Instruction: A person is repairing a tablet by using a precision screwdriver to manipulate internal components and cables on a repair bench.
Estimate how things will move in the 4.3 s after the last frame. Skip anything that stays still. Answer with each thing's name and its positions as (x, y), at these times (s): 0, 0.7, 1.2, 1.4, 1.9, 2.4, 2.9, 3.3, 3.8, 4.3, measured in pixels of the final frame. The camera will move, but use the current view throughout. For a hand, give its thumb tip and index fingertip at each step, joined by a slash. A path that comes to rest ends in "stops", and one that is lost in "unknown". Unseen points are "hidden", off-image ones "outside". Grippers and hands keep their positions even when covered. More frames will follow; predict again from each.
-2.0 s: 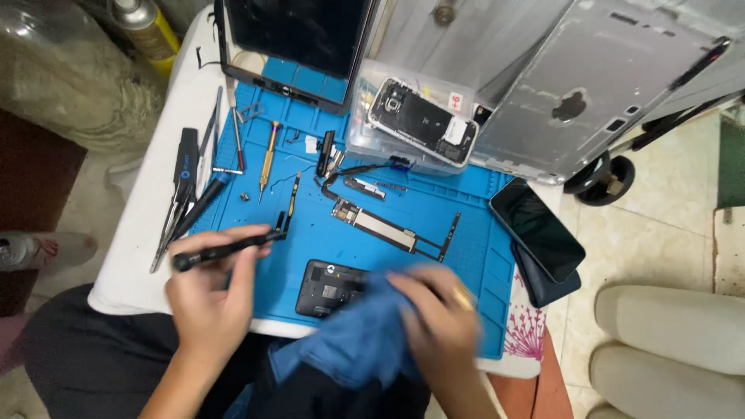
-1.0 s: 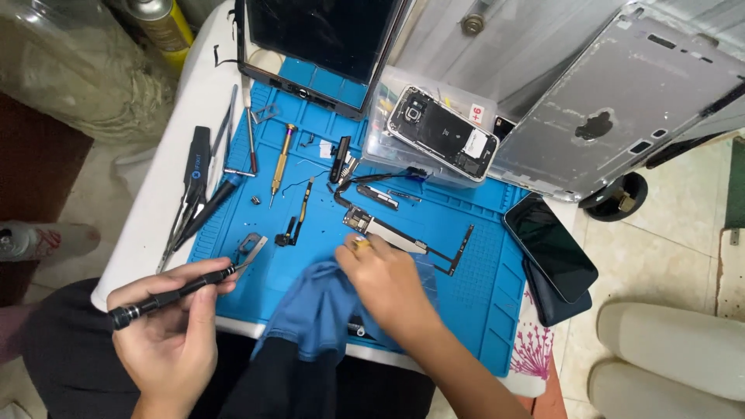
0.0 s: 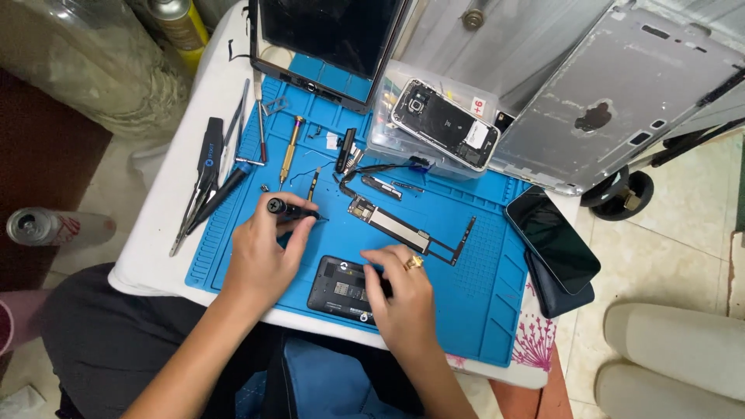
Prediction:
black precision screwdriver: (293, 211) (284, 241) (295, 249) (295, 251) (284, 260) (283, 306) (309, 314) (320, 314) (343, 317) (352, 314)
black phone with back cover removed: (356, 292) (360, 278) (360, 279) (361, 279) (365, 277) (361, 281) (370, 281) stops
left hand: (310, 221)/(303, 205) (303, 253)/(287, 233) (312, 260)/(299, 241) (313, 262)/(299, 243) (308, 269)/(285, 244) (299, 316)/(267, 299) (323, 327)/(301, 305) (330, 323)/(321, 310) (346, 332)/(363, 315) (349, 323)/(364, 314)
right hand: (368, 266)/(364, 255) (343, 270)/(350, 252) (346, 267)/(350, 266) (348, 267)/(351, 268) (341, 271)/(348, 256) (317, 306)/(330, 266) (339, 310)/(336, 270) (337, 308)/(334, 270) (337, 306)/(335, 269) (331, 313)/(335, 269)

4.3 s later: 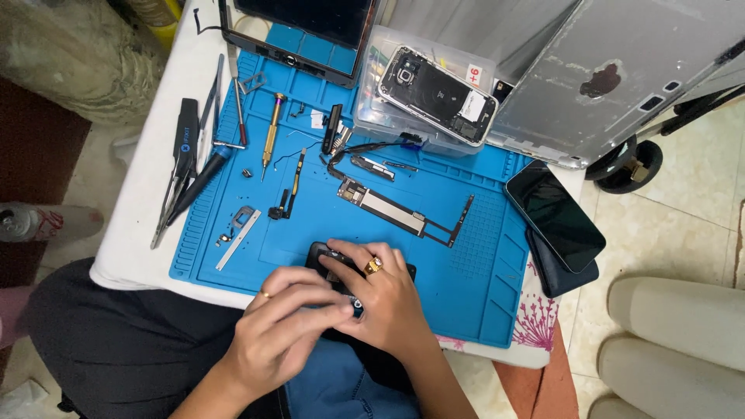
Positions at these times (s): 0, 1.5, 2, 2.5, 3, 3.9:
black precision screwdriver: (338, 307) hidden hidden hidden hidden (128, 198)
left hand: (335, 317)/(350, 308) (331, 322)/(353, 308) (349, 324)/(349, 305) (334, 326)/(353, 310) (343, 330)/(348, 309) (131, 221)/(121, 179)
right hand: (318, 306)/(322, 259) (315, 301)/(321, 256) (321, 295)/(321, 258) (321, 305)/(325, 259) (312, 310)/(319, 261) (357, 308)/(369, 250)

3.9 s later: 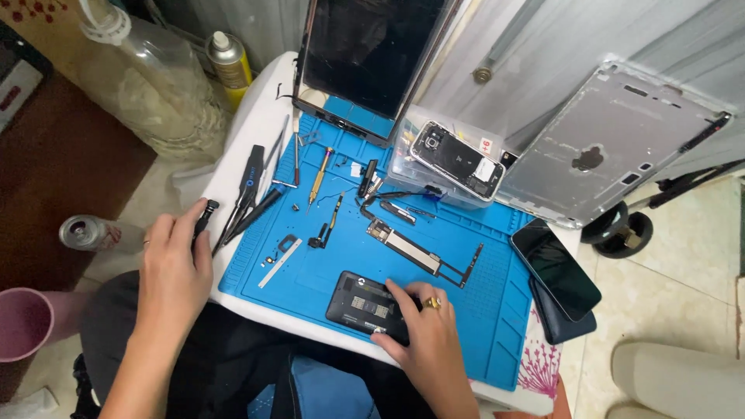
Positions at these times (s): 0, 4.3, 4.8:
black precision screwdriver: (204, 218) (219, 234) (219, 234)
black phone with back cover removed: (372, 307) (470, 154) (470, 154)
right hand: (377, 335)/(392, 282) (621, 179)/(682, 186) (631, 184)/(637, 175)

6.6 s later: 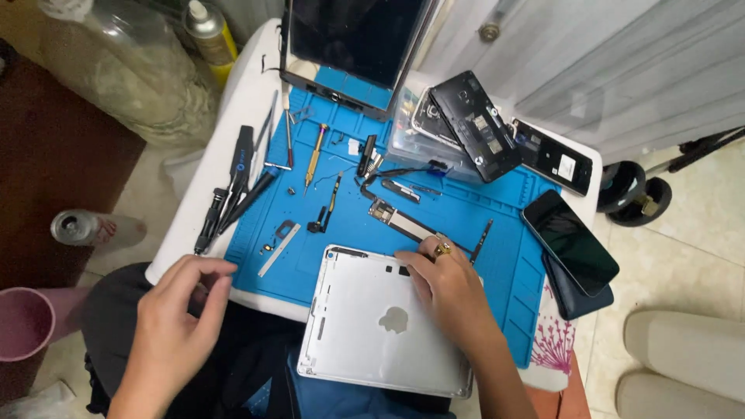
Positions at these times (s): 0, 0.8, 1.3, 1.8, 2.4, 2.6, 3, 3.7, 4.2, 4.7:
logic board with attached flex cables: (406, 225) (406, 225) (406, 225) (406, 225) (410, 228) (410, 228) (416, 220) (507, 261) (451, 325) (415, 356)
left hand: (225, 280)/(234, 273) (301, 337)/(300, 328) (302, 336)/(309, 329) (304, 341)/(302, 333) (307, 344)/(305, 339) (308, 344)/(308, 336) (307, 344)/(307, 338) (307, 344)/(305, 340) (294, 323)/(293, 318) (340, 330)/(340, 291)

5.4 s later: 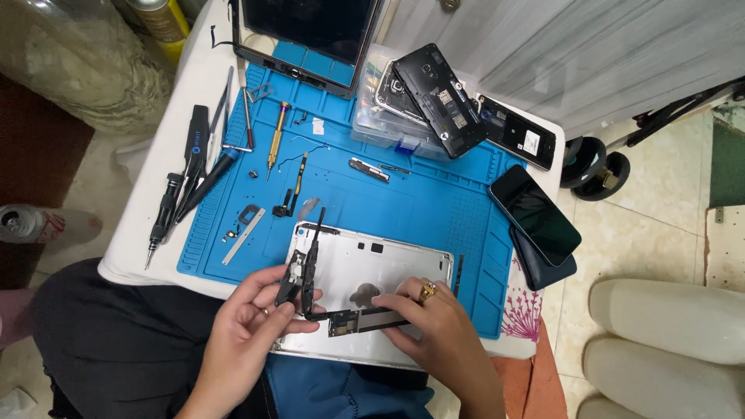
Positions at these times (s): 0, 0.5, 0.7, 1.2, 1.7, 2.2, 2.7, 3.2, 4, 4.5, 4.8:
silver tablet back housing: (365, 297) (365, 297) (365, 297) (365, 297) (365, 297) (358, 300) (356, 267) (390, 307) (387, 295) stops
logic board with attached flex cables: (372, 319) (371, 334) (372, 339) (425, 362) (495, 378) (510, 385) (562, 399) (486, 354) (402, 332) (392, 324) (392, 323)
left hand: (292, 305)/(295, 268) (301, 309)/(298, 286) (308, 316)/(306, 283) (326, 287)/(336, 260) (328, 241)/(353, 244) (335, 248)/(324, 252) (298, 281)/(303, 273) (381, 370)/(372, 332) (301, 311)/(293, 292) (291, 306)/(282, 300) (305, 318)/(291, 282)
right hand: (387, 328)/(377, 301) (364, 355)/(360, 314) (350, 343)/(344, 306) (404, 370)/(410, 365) (486, 364)/(480, 360) (507, 376)/(497, 371) (551, 408)/(555, 387) (487, 344)/(480, 331) (382, 333)/(372, 304) (378, 326)/(355, 299) (371, 299)/(352, 276)

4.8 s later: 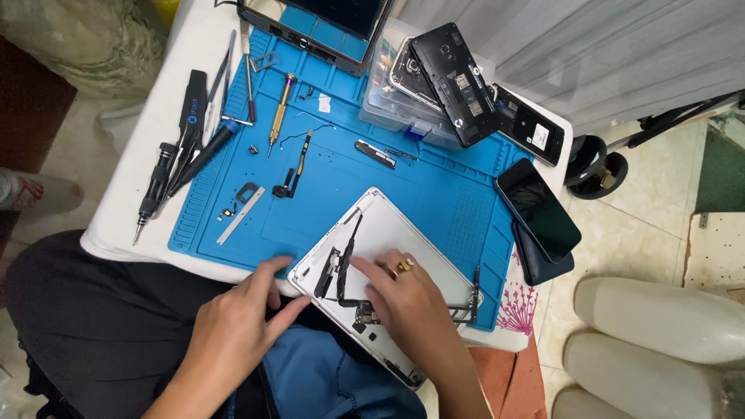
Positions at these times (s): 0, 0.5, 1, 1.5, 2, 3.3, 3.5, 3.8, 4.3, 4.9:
silver tablet back housing: (387, 283) (383, 283) (382, 284) (383, 260) (389, 261) stops
logic board with attached flex cables: (396, 313) (394, 314) (396, 313) (396, 298) (397, 326) (399, 307) (399, 308) (399, 306) (403, 299) (399, 299)
left hand: (303, 303)/(290, 266) (306, 304)/(299, 288) (306, 314)/(295, 301) (324, 316)/(303, 304) (333, 298)/(337, 259) (325, 297)/(329, 263) (324, 299)/(329, 267) (320, 298)/(322, 272) (303, 296)/(301, 270) (294, 331)/(296, 318)
right hand: (372, 288)/(354, 262) (372, 275)/(378, 266) (372, 329)/(367, 294) (372, 314)/(370, 287) (373, 328)/(377, 315) (344, 279)/(330, 271) (338, 283)/(334, 279) (355, 279)/(353, 279) (342, 266)/(334, 253) (345, 268)/(332, 252)

